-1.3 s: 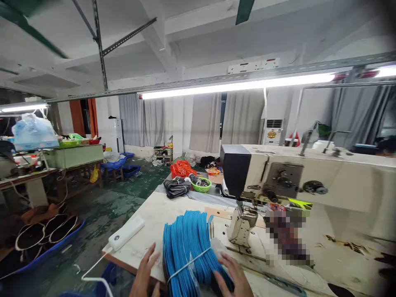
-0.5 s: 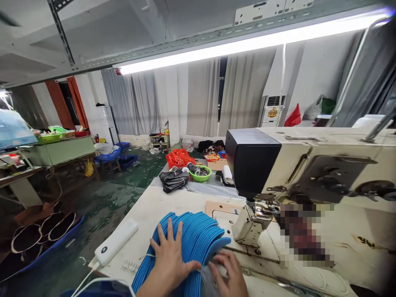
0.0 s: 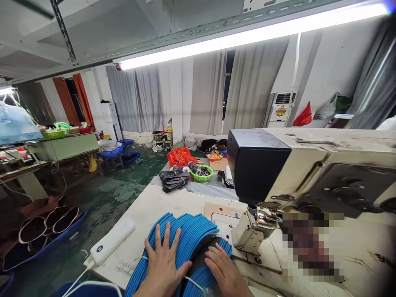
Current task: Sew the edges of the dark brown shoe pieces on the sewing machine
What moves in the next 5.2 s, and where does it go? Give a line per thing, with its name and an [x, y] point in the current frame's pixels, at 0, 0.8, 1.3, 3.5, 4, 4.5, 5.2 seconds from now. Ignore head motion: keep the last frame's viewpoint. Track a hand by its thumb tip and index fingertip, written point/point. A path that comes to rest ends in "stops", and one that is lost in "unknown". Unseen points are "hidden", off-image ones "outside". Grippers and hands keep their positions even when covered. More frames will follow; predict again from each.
tied bundle of blue insoles: [175, 247] [166, 230] [162, 212] stops
stack of dark brown insoles with blue backing: [209, 268] [217, 261] [222, 257] [232, 258] [228, 254] stops
dark brown insole: hidden hidden hidden [234, 252] [229, 252] [252, 240] [250, 238]
left hand: [189, 264]/[180, 229] [177, 229]/[172, 208] [220, 263]/[209, 238] [228, 252]/[228, 241] [219, 249]/[220, 245] [249, 229]/[238, 222] [257, 230]/[250, 220]

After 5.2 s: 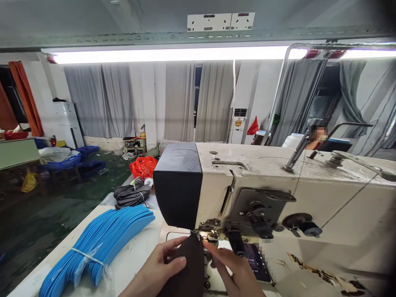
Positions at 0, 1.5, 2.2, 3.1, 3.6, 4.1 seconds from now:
dark brown insole: [187, 269] [191, 259] [192, 243] [173, 259] [193, 267] [187, 266]
left hand: [188, 263]/[190, 244] [197, 257]/[194, 241] [192, 251]/[192, 234] unknown
right hand: [216, 259]/[202, 241] [215, 254]/[205, 241] [216, 253]/[204, 239] [214, 252]/[201, 240] [214, 249]/[203, 240] [214, 249]/[203, 239]

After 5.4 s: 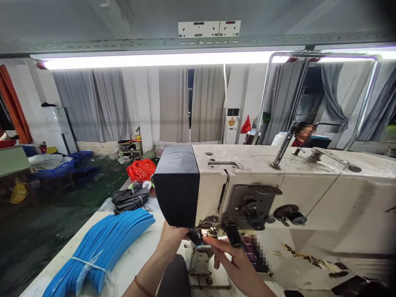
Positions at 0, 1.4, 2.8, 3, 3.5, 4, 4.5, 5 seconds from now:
dark brown insole: [194, 236] [147, 215] [146, 220] stops
dark brown insole: hidden hidden [181, 282] [182, 283] [189, 274] [190, 265] [190, 263] [187, 260]
left hand: [192, 226]/[191, 222] [150, 213]/[149, 209] [175, 278]/[176, 263] [177, 278]/[177, 269] [194, 250]/[189, 244] [195, 252]/[191, 240] [196, 289]/[192, 251] [197, 251]/[192, 233]

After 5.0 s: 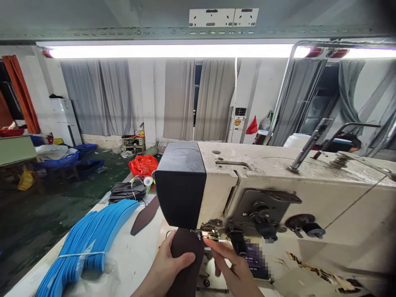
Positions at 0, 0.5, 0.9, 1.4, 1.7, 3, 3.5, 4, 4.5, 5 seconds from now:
dark brown insole: [185, 261] [193, 258] [194, 254] [189, 242] [162, 260] [192, 266] [187, 260] [190, 254] [192, 240] [194, 240]
left hand: [197, 253]/[192, 233] [198, 257]/[191, 240] [194, 264]/[193, 236] [193, 239]/[188, 231] [197, 248]/[193, 251] unknown

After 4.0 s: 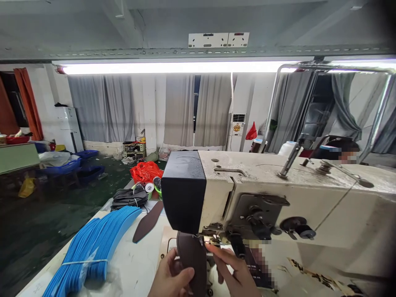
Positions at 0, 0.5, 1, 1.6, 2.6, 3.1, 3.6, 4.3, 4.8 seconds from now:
dark brown insole: [192, 258] [195, 244] [196, 244] [151, 220] [148, 225] stops
dark brown insole: hidden hidden hidden hidden [189, 283] [192, 277] [189, 277] [192, 271] [199, 271]
left hand: [195, 265]/[192, 251] [198, 242]/[192, 238] [199, 236]/[198, 232] [152, 212]/[150, 207] [194, 268]/[190, 248] [199, 267]/[194, 245] outside/[192, 258] [199, 253]/[193, 239] [204, 269]/[195, 251]

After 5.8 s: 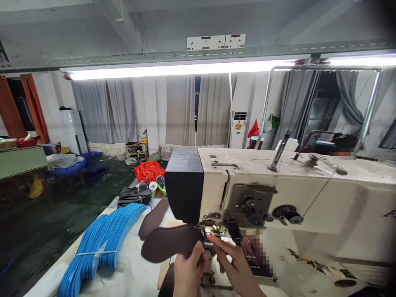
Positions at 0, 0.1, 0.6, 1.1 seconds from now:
dark brown insole: [171, 243] [175, 248] [190, 261] [196, 266]
left hand: [202, 244]/[199, 252] [199, 243]/[198, 253] [197, 272]/[197, 247] [196, 275]/[194, 250]

